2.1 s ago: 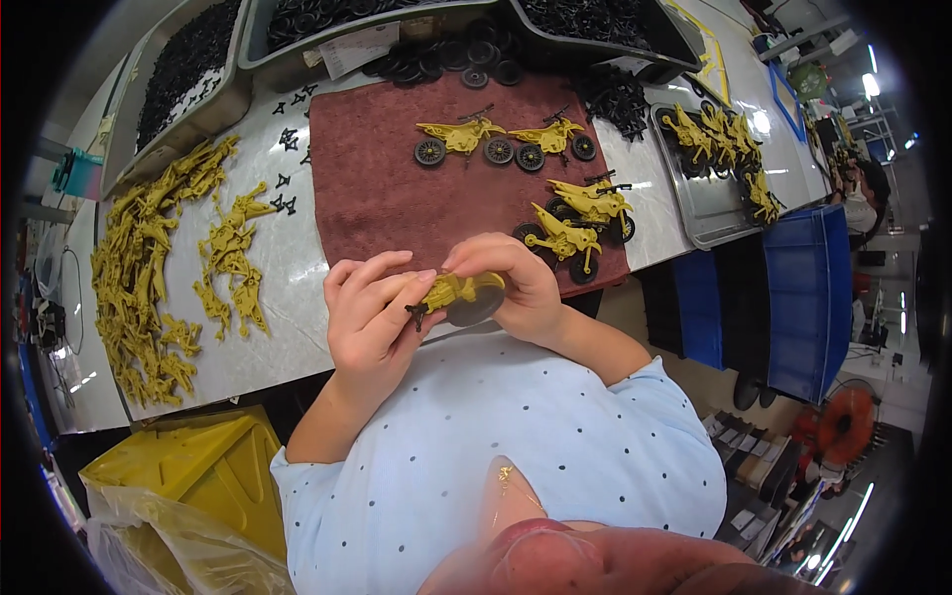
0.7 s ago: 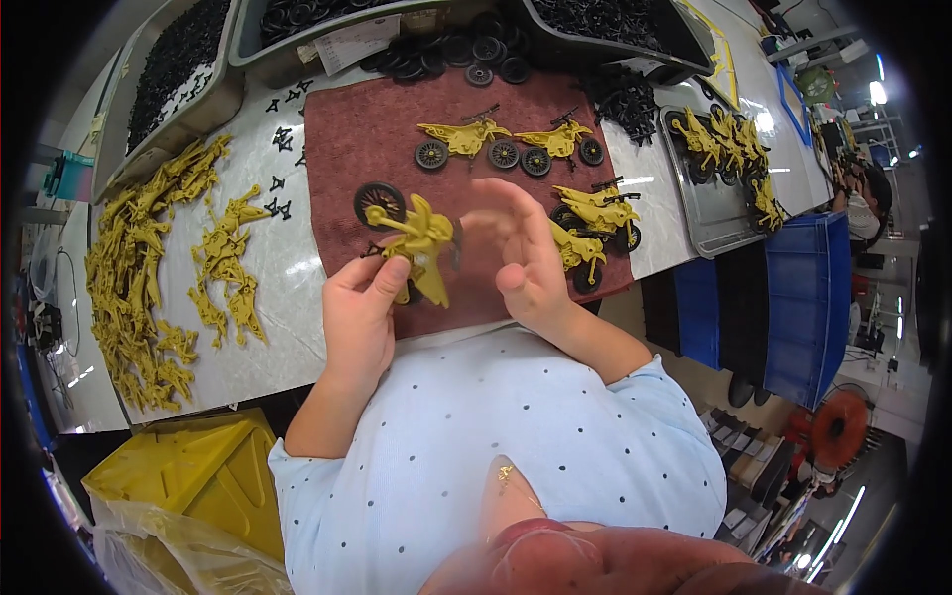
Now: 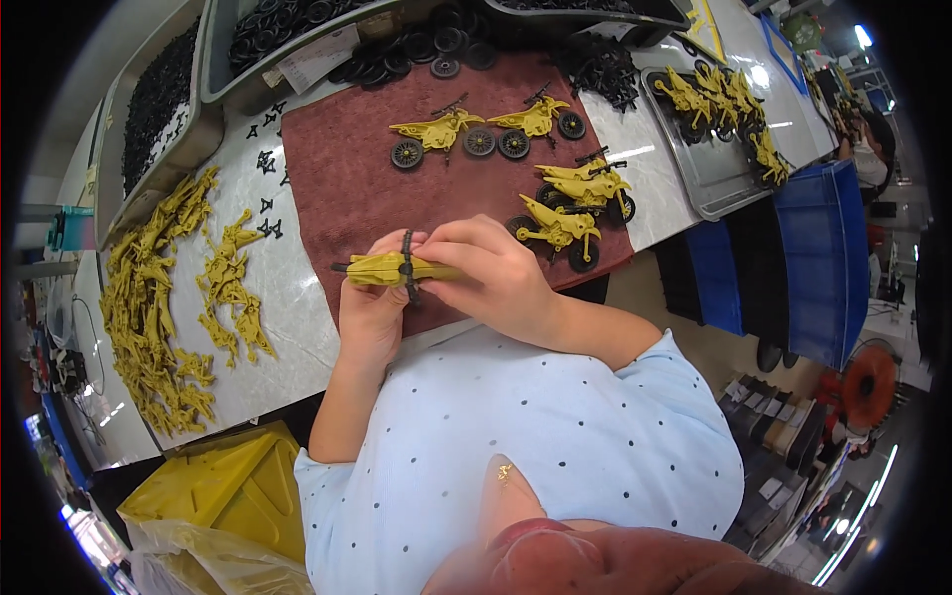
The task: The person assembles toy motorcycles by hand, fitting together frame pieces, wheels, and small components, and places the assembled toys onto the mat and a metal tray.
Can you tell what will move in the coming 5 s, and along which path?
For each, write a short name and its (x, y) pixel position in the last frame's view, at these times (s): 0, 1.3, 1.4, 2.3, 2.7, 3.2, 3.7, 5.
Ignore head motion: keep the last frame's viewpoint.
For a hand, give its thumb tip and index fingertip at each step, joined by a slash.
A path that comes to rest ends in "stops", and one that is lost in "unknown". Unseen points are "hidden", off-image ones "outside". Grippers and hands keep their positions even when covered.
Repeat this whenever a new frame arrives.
yellow toy motorcycle: (399, 269) (393, 261) (396, 264) (424, 293) (430, 284) (436, 258) (434, 238) (469, 274)
left hand: (411, 281)/(407, 234) (406, 283)/(399, 255) (410, 284)/(403, 257) (425, 292)/(410, 268) (415, 285)/(412, 264) (420, 291)/(416, 247) (434, 272)/(426, 216) (468, 296)/(461, 259)
right hand: (436, 282)/(423, 247) (426, 285)/(424, 265) (433, 285)/(428, 265) (443, 304)/(423, 280) (455, 286)/(433, 276) (464, 260)/(442, 203) (485, 251)/(460, 199) (489, 290)/(479, 244)

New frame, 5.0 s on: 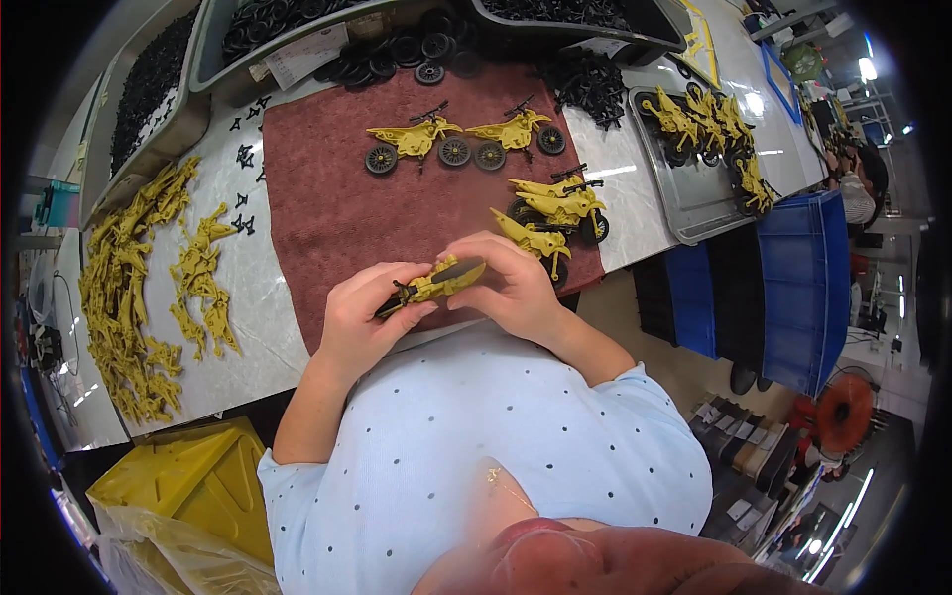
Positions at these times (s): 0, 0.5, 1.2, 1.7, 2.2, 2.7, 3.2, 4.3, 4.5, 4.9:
yellow toy motorcycle: (433, 286) (445, 309) (445, 321) (449, 306) (439, 297) (435, 285) (411, 260) (390, 253) (390, 271) (400, 251)
left hand: (431, 307)/(426, 270) (428, 326)/(429, 292) (420, 341)/(425, 301) (438, 340)/(424, 286) (405, 303)/(407, 288) (428, 303)/(421, 269) (382, 284)/(401, 251) (382, 290)/(386, 240) (374, 298)/(392, 247) (393, 278)/(393, 234)
right hand: (452, 303)/(444, 256) (447, 327)/(444, 286) (446, 337)/(445, 302) (446, 330)/(449, 280) (444, 312)/(442, 272) (455, 290)/(436, 266) (493, 255)/(479, 237) (480, 258)/(467, 234) (479, 258)/(466, 230) (474, 251)/(460, 231)

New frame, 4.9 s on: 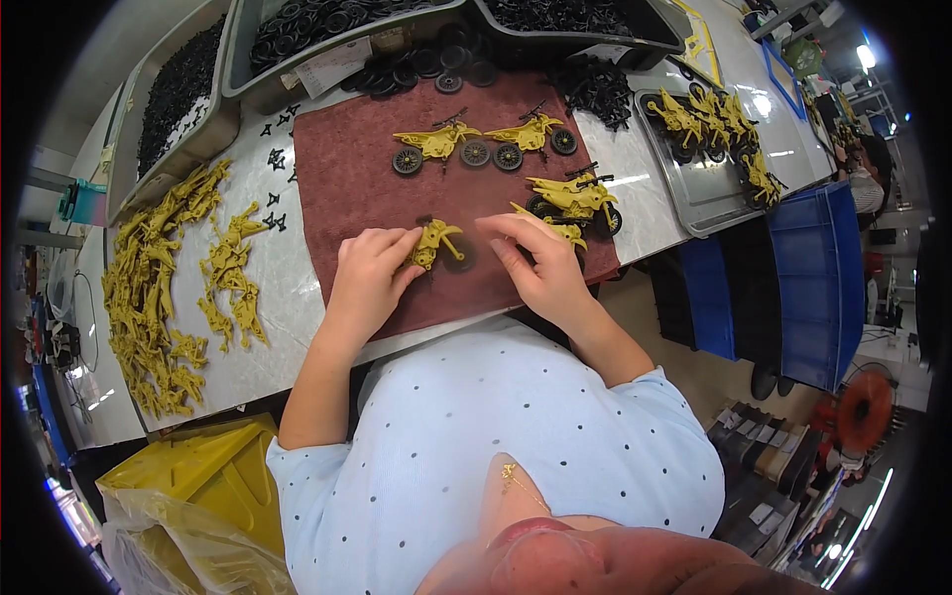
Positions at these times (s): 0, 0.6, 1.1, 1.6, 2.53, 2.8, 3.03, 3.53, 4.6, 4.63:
yellow motorcycle frame half: (242, 226) (242, 226) (242, 226) (234, 219) (380, 159) (437, 137) (456, 130) (453, 134) (444, 138) (443, 138)
left hand: (419, 272)/(419, 230) (414, 263)/(409, 234) (414, 259)/(409, 233) (245, 229)/(245, 201) (354, 171)/(359, 149) (423, 152)/(403, 93) (436, 147)/(446, 113) (432, 153)/(436, 130) (427, 158)/(430, 134) (428, 158)/(430, 135)
right hand: (496, 242)/(482, 223) (459, 257)/(449, 224) (467, 256)/(452, 224) (480, 236)/(460, 216) (444, 177)/(437, 147) (467, 127)/(462, 120) (473, 114)/(471, 108) (462, 149)/(461, 123) (453, 141)/(451, 122) (452, 141)/(451, 121)

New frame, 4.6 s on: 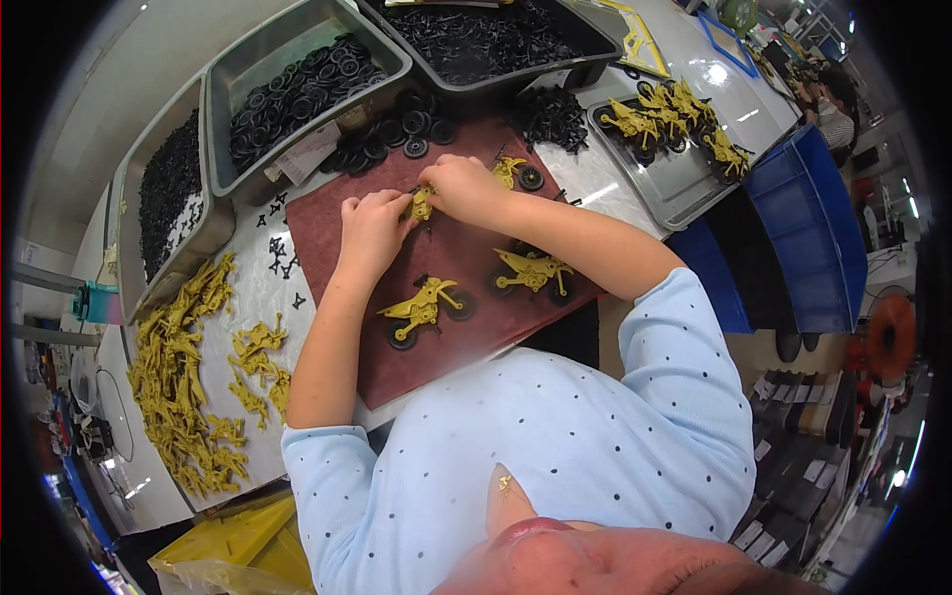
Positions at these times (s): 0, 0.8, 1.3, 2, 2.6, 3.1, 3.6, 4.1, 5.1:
yellow toy motorcycle: (421, 204) (424, 208) (424, 213) (423, 249) (437, 295) (431, 296) (437, 306) (449, 325) (442, 341)
left hand: (412, 222)/(410, 201) (416, 221)/(414, 207) (414, 216)/(415, 203) (409, 275)/(423, 251) (419, 307)/(411, 284) (421, 319)/(397, 283) (426, 329)/(410, 300) (428, 349)/(416, 325) (442, 369)/(426, 336)
right hand: (431, 202)/(426, 183) (425, 226)/(434, 179) (425, 221)/(432, 178) (434, 265)/(409, 215) (442, 298)/(427, 270) (452, 301)/(439, 265) (447, 326)/(433, 278) (451, 341)/(440, 299) (447, 337)/(430, 325)

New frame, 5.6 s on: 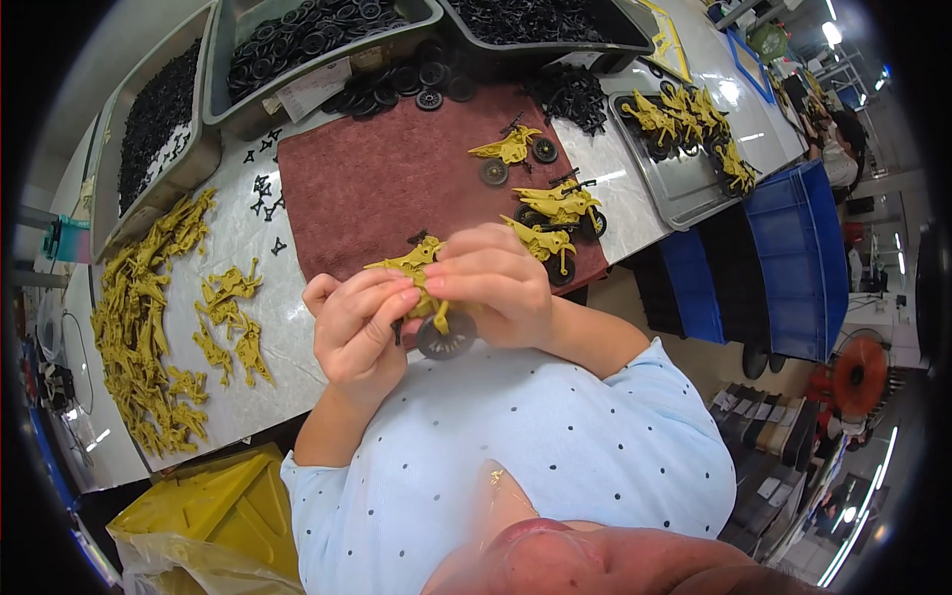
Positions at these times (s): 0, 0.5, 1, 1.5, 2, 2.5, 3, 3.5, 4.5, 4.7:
yellow toy motorcycle: (425, 300) (422, 264) (414, 270) (415, 279) (413, 290) (416, 264) (416, 255) (424, 248) (395, 226) (392, 226)
left hand: (428, 318)/(421, 293) (424, 292)/(434, 280) (406, 284)/(395, 255) (414, 290)/(401, 265) (411, 310)/(394, 275) (387, 247)/(395, 249) (406, 265)/(392, 233) (419, 268)/(416, 248) (390, 239)/(389, 222) (380, 255)/(386, 225)
right hand: (444, 295)/(431, 288) (450, 266)/(425, 232) (436, 277)/(423, 242) (441, 288)/(433, 258) (445, 294)/(434, 266) (433, 241)/(436, 192) (427, 222)/(421, 223) (448, 206)/(442, 196) (497, 183)/(501, 158) (547, 132)/(546, 114)

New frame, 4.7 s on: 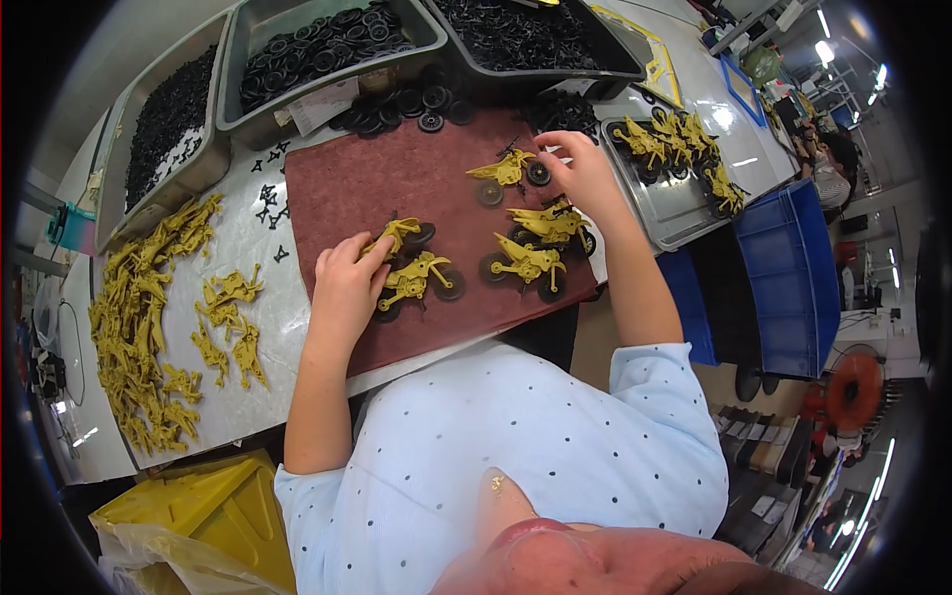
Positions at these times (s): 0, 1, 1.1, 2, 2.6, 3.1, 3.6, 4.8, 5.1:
yellow toy motorcycle: (391, 238) (362, 243) stops
small black toy handlebar: (509, 147) (492, 146) (492, 147) hidden (462, 145) (452, 156) (450, 159) (455, 160) (445, 166)
left hand: (379, 267)/(386, 238) (351, 292)/(351, 258) (359, 278)/(360, 245) (433, 196)/(435, 182) (444, 225)/(449, 194) (446, 221)/(449, 196) (442, 219)/(449, 194) (446, 221)/(445, 198) (444, 222)/(439, 201)
right hand: (541, 155)/(541, 137) (500, 151)/(489, 143) (502, 147)/(490, 138) (515, 153)/(499, 147) (478, 156)/(471, 149) (466, 163)/(461, 160) (464, 166)/(460, 163) stops

